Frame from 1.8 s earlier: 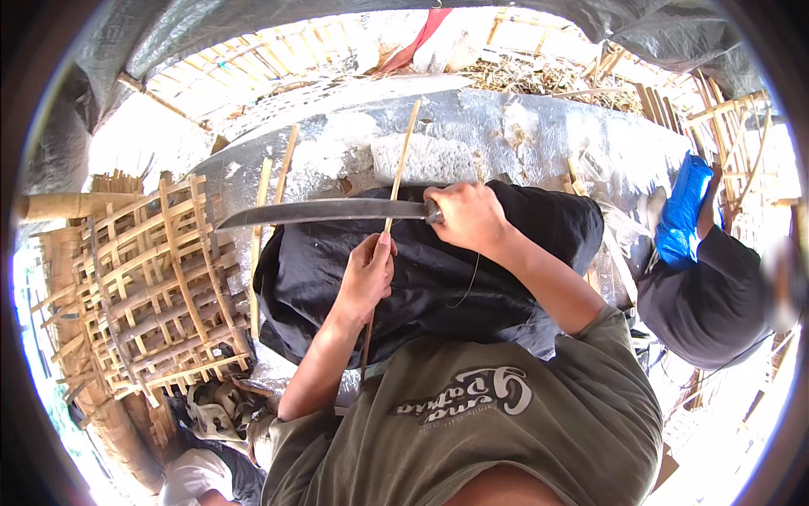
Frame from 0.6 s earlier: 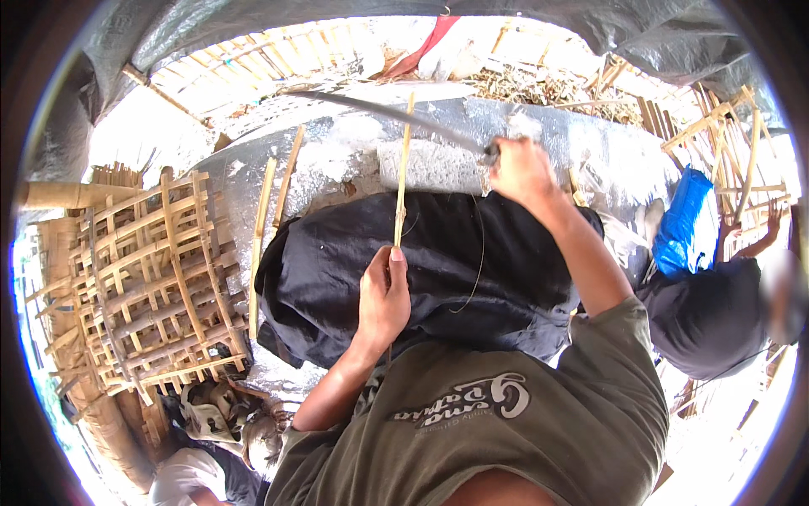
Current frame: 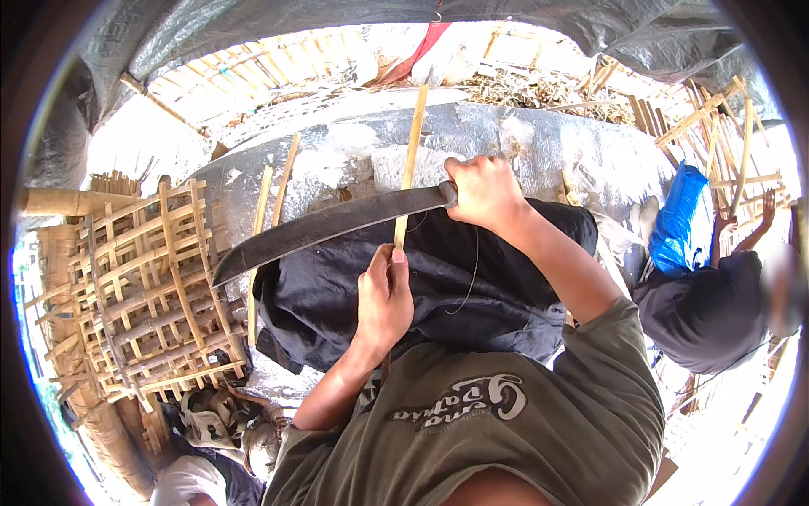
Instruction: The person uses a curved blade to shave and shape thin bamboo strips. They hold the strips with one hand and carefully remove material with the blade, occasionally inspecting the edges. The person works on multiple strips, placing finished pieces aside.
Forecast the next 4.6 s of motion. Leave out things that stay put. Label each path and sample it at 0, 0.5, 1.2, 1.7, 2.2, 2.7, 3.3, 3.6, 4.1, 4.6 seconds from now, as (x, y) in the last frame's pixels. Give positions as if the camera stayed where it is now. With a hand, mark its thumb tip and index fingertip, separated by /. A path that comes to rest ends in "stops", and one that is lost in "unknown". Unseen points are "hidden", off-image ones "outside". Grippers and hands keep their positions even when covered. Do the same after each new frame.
curved machete: (344, 219) (419, 91) (349, 148) (338, 196) (363, 121) (501, 42) (332, 200) (330, 197) (473, 40) (373, 136)
thin bamboo strip with a node: (399, 240) (372, 232) (380, 237) (399, 249) (377, 242) (332, 245) (371, 244) (374, 248) (362, 241) (366, 252)
left hand: (400, 251)/(401, 265) (367, 247)/(382, 266) (373, 252)/(393, 270) (397, 265)/(404, 276) (375, 257)/(388, 276) (330, 253)/(352, 266) (365, 255)/(386, 273) (369, 258)/(391, 276) (356, 254)/(382, 265) (363, 261)/(370, 266)
right hand: (457, 202)/(459, 180) (498, 141)/(501, 128) (471, 174)/(476, 154) (466, 184)/(468, 160) (476, 134)/(478, 110) (538, 96)/(548, 86) (439, 188)/(441, 171) (443, 176)/(439, 150) (543, 86)/(549, 77) (480, 167)/(486, 154)

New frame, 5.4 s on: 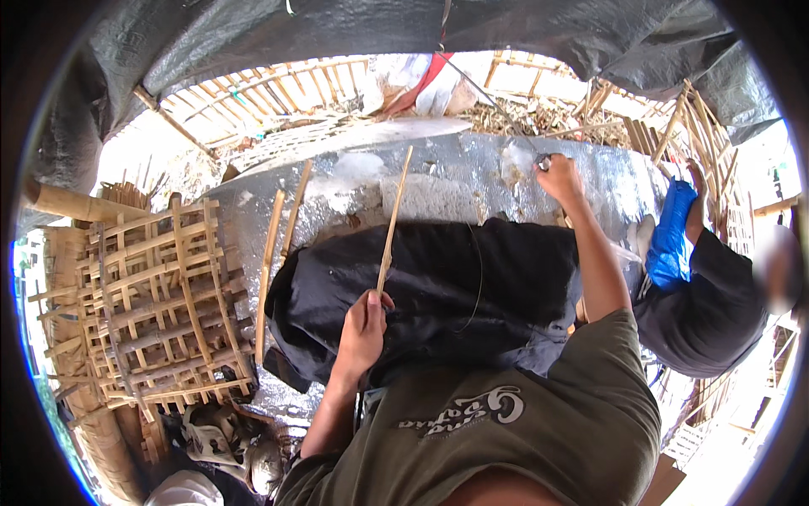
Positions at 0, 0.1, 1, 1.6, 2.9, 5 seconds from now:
curved machete: (488, 100) (524, 135) (520, 198) stops
thin bamboo strip with a node: (380, 283) (380, 284) (410, 287) (410, 254) (435, 211) (382, 211)
left hand: (374, 292)/(390, 308) (373, 292)/(389, 308) (407, 283)/(421, 299) (416, 242)/(426, 257) (457, 211)/(450, 210) (389, 173)/(399, 181)
right hand: (540, 169)/(547, 167) (546, 176)/(552, 172) (557, 241)/(558, 240) (601, 254)/(608, 240) (441, 181)/(441, 170) (473, 179)/(480, 160)

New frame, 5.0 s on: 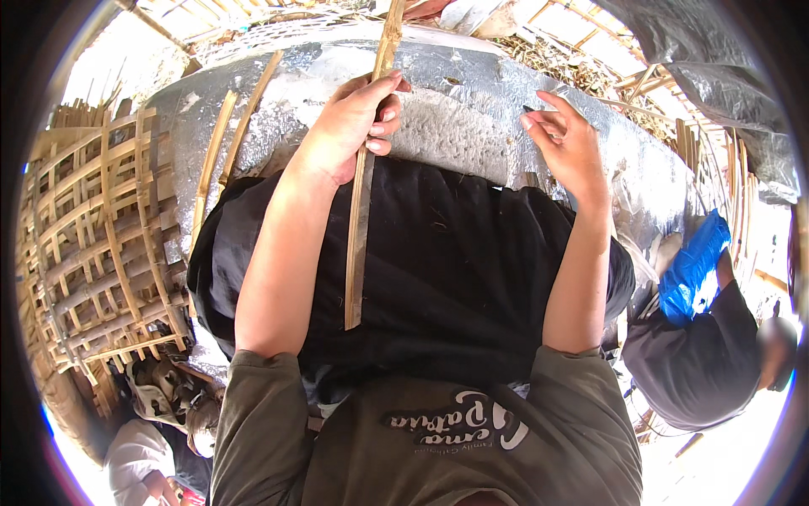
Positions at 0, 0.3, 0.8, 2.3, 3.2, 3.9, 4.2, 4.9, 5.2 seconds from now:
thin bamboo strip with a node: (370, 133) (381, 126) (394, 129) (437, 145) (433, 147) (413, 122) (417, 130) (412, 126) (392, 101)
left hand: (398, 73)/(411, 90) (403, 73)/(423, 85) (412, 83)/(426, 85) (446, 115)/(449, 108) (447, 112)/(447, 117) (419, 78)/(427, 88) (425, 78)/(432, 86) (423, 82)/(428, 88) (392, 51)/(419, 61)
right hand: (523, 119)/(537, 96) (510, 124)/(521, 101) (501, 130)/(510, 107) (452, 126)/(451, 126) (480, 127)/(475, 128) (634, 107)/(629, 92) (599, 121)/(606, 102) (572, 160)/(576, 156) (567, 160)/(568, 157)

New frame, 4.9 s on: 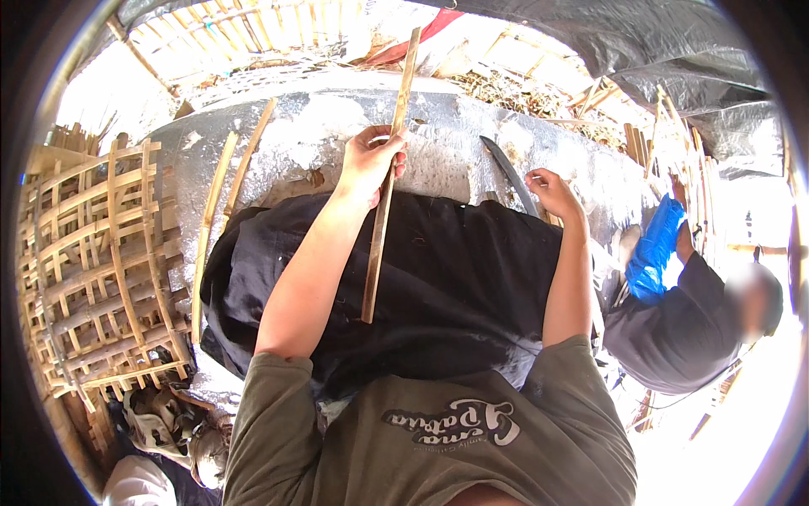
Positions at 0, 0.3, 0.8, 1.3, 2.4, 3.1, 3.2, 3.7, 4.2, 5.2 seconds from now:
thin bamboo strip with a node: (391, 164) (376, 145) (239, 124) (170, 177) (201, 216) (205, 190) (205, 183) (193, 226) hidden hidden
pale yellow bamboo strip: (205, 230) (205, 230) (205, 230) (205, 230) (205, 230) (215, 191) (213, 188) (215, 199) stops
tan bamboo strip: (240, 177) (240, 177) (240, 177) (240, 177) (240, 177) (233, 165) (226, 167) (198, 197) (197, 222) (268, 235)
left hand: (398, 128)/(401, 133) (376, 105)/(395, 112) (234, 92)/(265, 85) (178, 173)/(172, 162) (212, 235)/(201, 222) (220, 203)/(217, 204) (213, 198)/(210, 197) (188, 203)/(182, 204) (234, 285)/(217, 299) (251, 299)/(240, 279)
right hand: (526, 180)/(529, 176) (521, 180)/(522, 178) (516, 182)/(518, 180) (518, 184)/(519, 184) (488, 284)/(496, 246) (489, 293)/(496, 260) (490, 297)/(497, 262) (490, 297)/(499, 265) (564, 314)/(583, 314) (622, 335)/(592, 371)

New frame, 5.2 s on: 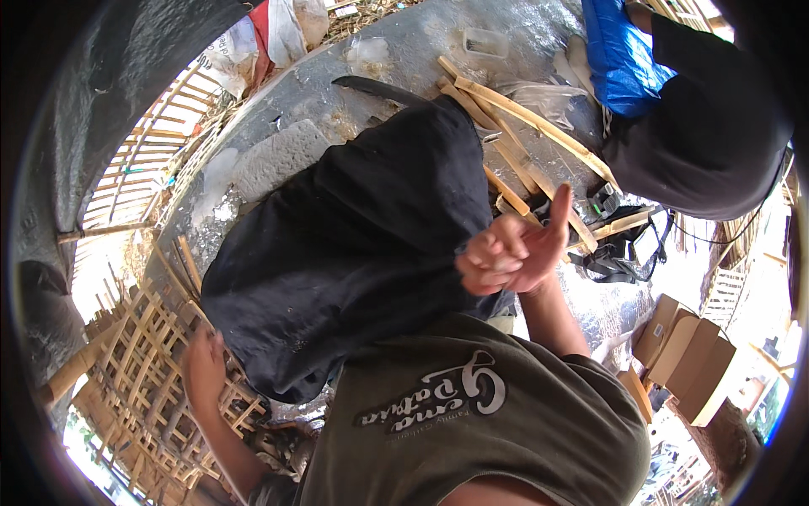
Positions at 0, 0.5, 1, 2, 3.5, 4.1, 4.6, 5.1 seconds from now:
left hand: (225, 338)/(216, 329) (419, 270)/(445, 238) (373, 233)/(396, 282) (253, 187)/(311, 131) (247, 169)/(239, 143) (308, 171)/(288, 145) (328, 174)/(318, 148) (338, 184)/(329, 157)
right hand: (569, 183)/(529, 258) (410, 212)/(433, 337) (409, 243)/(407, 376) (619, 231)/(556, 186) (559, 196)/(528, 160) (512, 206)/(521, 189) (536, 236)/(548, 221) (537, 236)/(544, 222)

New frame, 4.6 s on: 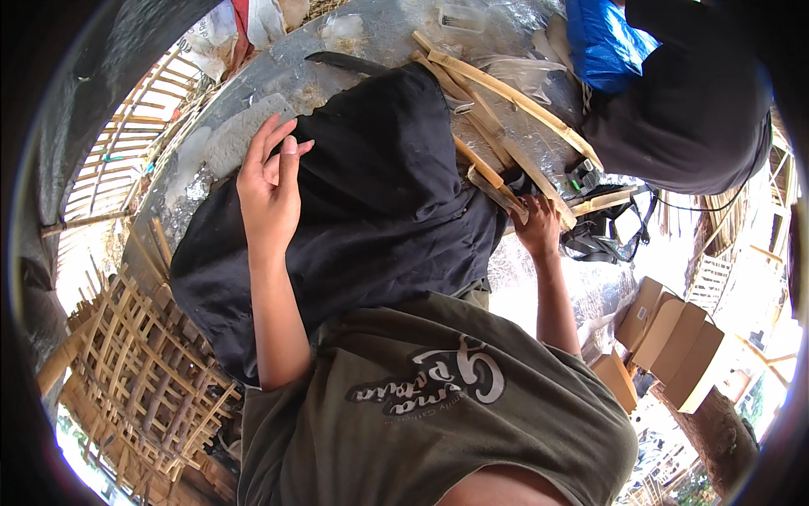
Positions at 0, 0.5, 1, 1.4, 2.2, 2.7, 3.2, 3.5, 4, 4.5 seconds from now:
wide bamboo strip with dark skin: (516, 152) (516, 152) (507, 172) (528, 165) (293, 79) (138, 171) (112, 161) (106, 156) (114, 148) (104, 153)
hammer with wooden handle: (477, 161) (477, 161) (477, 161) (477, 161) (477, 161) (477, 161) (481, 144) (491, 168) (506, 169) (536, 184)
left hand: (286, 138)/(279, 115) (297, 148)/(290, 124) (288, 151)/(282, 128) (301, 154)/(292, 132) (119, 95)/(168, 44) (35, 216)/(55, 216) (50, 154)/(69, 179) (66, 138)/(71, 141) (67, 132)/(78, 142) (55, 155)/(75, 169)
right hand: (512, 211)/(524, 196) (513, 212)/(520, 197) (547, 210)/(555, 200) (587, 228)/(592, 219) (471, 151)/(476, 131) (453, 105)/(461, 88) (470, 146)/(479, 131) (482, 165)/(487, 159) (500, 171)/(509, 174) (549, 218)/(544, 234)

